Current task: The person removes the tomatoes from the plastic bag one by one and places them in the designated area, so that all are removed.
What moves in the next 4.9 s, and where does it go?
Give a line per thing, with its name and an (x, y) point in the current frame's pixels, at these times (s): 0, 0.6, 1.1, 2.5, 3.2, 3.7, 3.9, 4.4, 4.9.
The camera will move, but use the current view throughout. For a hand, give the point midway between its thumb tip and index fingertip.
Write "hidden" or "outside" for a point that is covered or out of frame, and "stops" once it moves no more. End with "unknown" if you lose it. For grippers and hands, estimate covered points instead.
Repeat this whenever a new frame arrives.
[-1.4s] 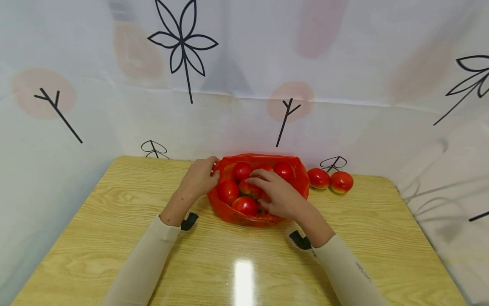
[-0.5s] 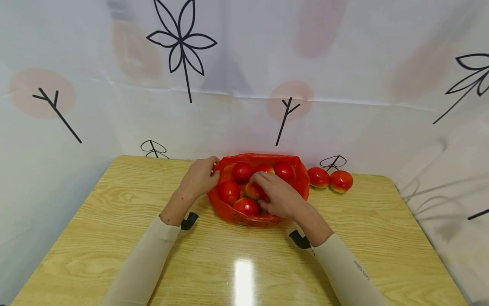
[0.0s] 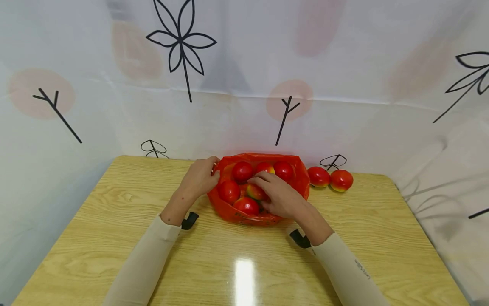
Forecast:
red tomato with green and yellow patch: (258, 190) (261, 188) (267, 184) (294, 181) (315, 181) (333, 173) (340, 172) (351, 170) (360, 170)
right hand: (261, 194) (265, 191) (272, 187) (300, 185) (322, 184) (339, 176) (346, 174) (358, 171) (365, 171)

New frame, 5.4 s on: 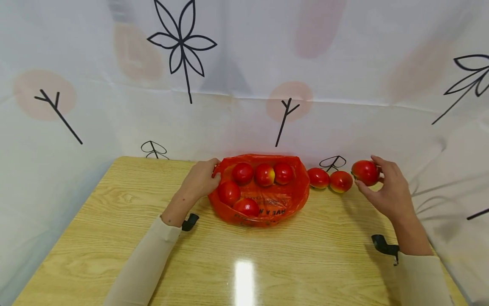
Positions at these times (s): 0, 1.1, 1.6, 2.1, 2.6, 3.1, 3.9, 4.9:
red tomato with green and yellow patch: (365, 173) (369, 181) (367, 186) stops
right hand: (373, 171) (377, 180) (373, 185) (373, 184) (373, 183) (373, 184) (362, 178) (342, 174)

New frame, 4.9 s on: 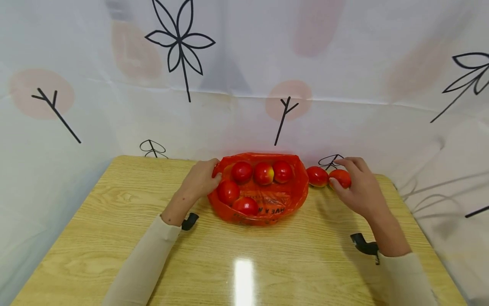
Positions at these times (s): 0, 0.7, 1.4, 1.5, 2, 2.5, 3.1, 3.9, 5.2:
right hand: (341, 173) (320, 173) (302, 170) (300, 171) (289, 174) (284, 174) (284, 175) (285, 180) (284, 175)

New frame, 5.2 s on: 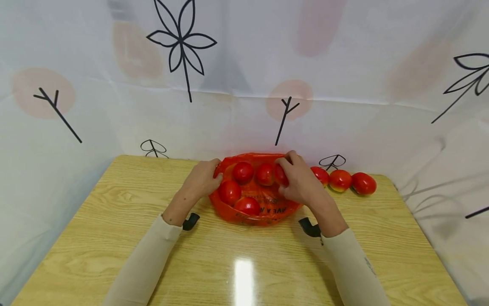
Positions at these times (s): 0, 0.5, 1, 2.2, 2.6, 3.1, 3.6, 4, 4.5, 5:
red tomato: (284, 174) (287, 174) (293, 172) (313, 178) (320, 182) (325, 185) (325, 189) (324, 191) (322, 195) (321, 198)
right hand: (285, 175) (289, 174) (294, 174) (315, 181) (322, 185) (329, 189) (329, 193) (329, 195) (328, 197) (327, 200)

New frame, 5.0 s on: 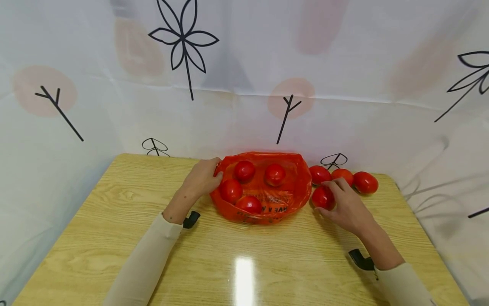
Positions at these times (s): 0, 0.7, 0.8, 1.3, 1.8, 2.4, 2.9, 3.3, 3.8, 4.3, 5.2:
right hand: (329, 199) (330, 197) (330, 196) (331, 194) (325, 186) (311, 177) (301, 174) (292, 172) (284, 173) (279, 178) (280, 180)

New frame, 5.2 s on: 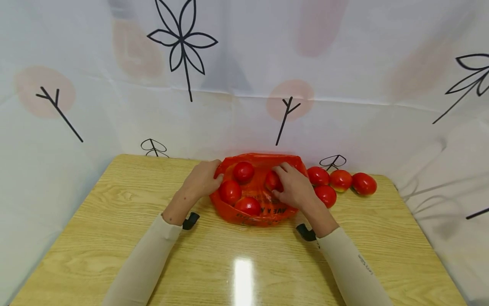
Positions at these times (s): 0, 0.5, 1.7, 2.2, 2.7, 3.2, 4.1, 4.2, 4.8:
red tomato with yellow patch: (275, 180) (275, 181) (277, 177) (282, 178) (289, 183) (298, 187) (312, 186) (315, 187) (333, 190)
right hand: (279, 181) (278, 182) (282, 177) (287, 181) (295, 185) (306, 187) (321, 188) (324, 189) (341, 193)

